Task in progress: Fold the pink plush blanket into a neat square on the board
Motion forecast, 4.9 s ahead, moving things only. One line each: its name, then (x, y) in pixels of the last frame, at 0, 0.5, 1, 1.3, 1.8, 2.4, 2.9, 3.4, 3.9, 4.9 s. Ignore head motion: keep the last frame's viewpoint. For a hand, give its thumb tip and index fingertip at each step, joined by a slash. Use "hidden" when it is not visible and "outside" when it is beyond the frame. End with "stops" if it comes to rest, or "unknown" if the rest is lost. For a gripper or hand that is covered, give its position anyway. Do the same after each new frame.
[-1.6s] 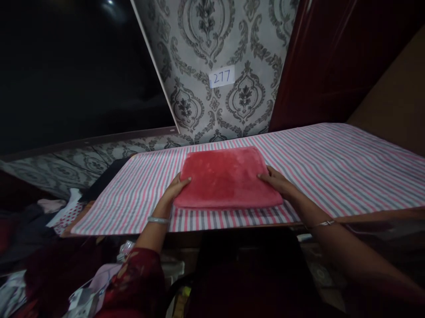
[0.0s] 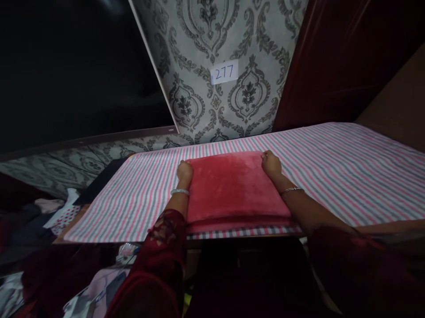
right hand: (263, 157)/(262, 156) (270, 168)/(269, 163) (274, 195)/(277, 177) (282, 193)/(278, 179) (290, 201)/(288, 196) (290, 204)/(290, 206) (272, 170)/(272, 171) unknown

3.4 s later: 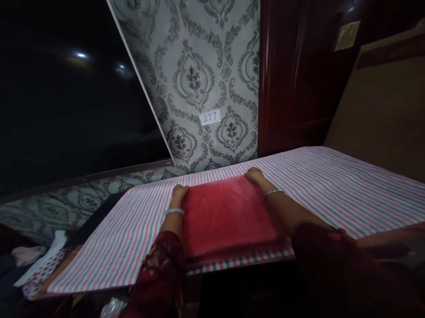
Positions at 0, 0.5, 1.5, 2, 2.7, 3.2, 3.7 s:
left hand: (188, 186)/(186, 189) (181, 193)/(182, 190) (188, 206)/(185, 200) (183, 255)/(196, 232) (187, 259)/(179, 238) (172, 252)/(174, 241) (181, 240)/(178, 225)

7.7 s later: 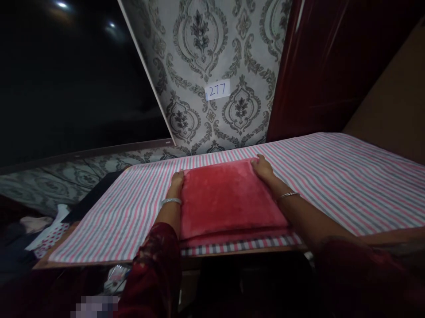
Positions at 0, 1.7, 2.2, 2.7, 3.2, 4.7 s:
left hand: (184, 169)/(181, 171) (199, 236)/(196, 212) (174, 243)/(189, 219) unknown

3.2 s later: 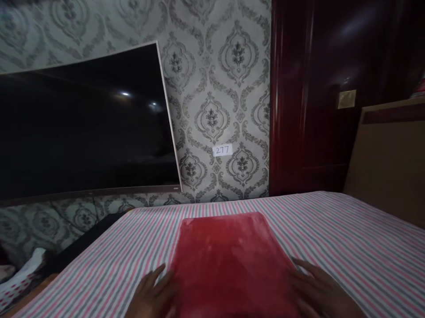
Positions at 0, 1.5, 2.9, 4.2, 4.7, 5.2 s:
right hand: (295, 297)/(277, 273) (240, 229)/(242, 220) (233, 250)/(228, 235) unknown

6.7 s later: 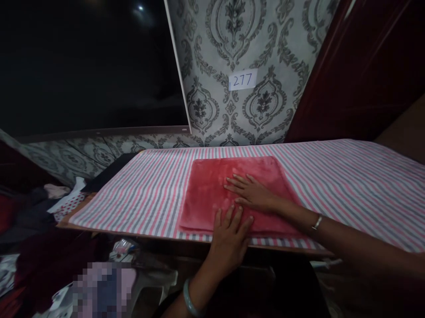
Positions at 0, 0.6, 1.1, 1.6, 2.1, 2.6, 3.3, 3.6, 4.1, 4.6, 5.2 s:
left hand: (248, 237)/(253, 217) (248, 236)/(252, 220) (245, 237)/(251, 219) (234, 239)/(237, 216) (236, 238)/(236, 216) (229, 236)/(229, 213) (219, 230)/(220, 214) (215, 228)/(218, 211) (250, 218)/(258, 199) (272, 179)/(278, 168) (268, 161)/(269, 158)
right hand: (233, 199)/(223, 187) (228, 168)/(226, 163) (228, 167)/(226, 159) (202, 187)/(195, 177) (201, 171)/(197, 165) (199, 179)/(192, 173) (198, 178)/(193, 169) (201, 175)/(197, 167) (253, 209)/(245, 192) (254, 210)/(247, 191) (256, 210)/(249, 190)

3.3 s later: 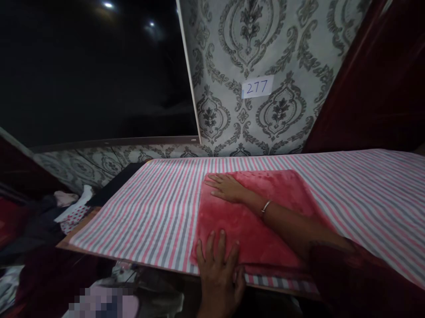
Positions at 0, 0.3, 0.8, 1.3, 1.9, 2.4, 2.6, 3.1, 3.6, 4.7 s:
left hand: (238, 263)/(238, 243) (233, 259)/(237, 239) (281, 255)/(289, 230) (297, 198)/(303, 184) (289, 175)/(288, 171) (305, 180)/(307, 181) (306, 221)/(313, 213) (272, 181)/(275, 175) (266, 168)/(265, 164) (242, 174)/(242, 173)
right hand: (209, 194)/(203, 183) (213, 190)/(207, 181) (279, 238)/(267, 215) (280, 239)/(269, 214) (282, 239)/(271, 213) (282, 234)/(268, 212) (267, 242)/(250, 223) (266, 245)/(249, 223) (265, 244)/(249, 223) (240, 245)/(224, 226)

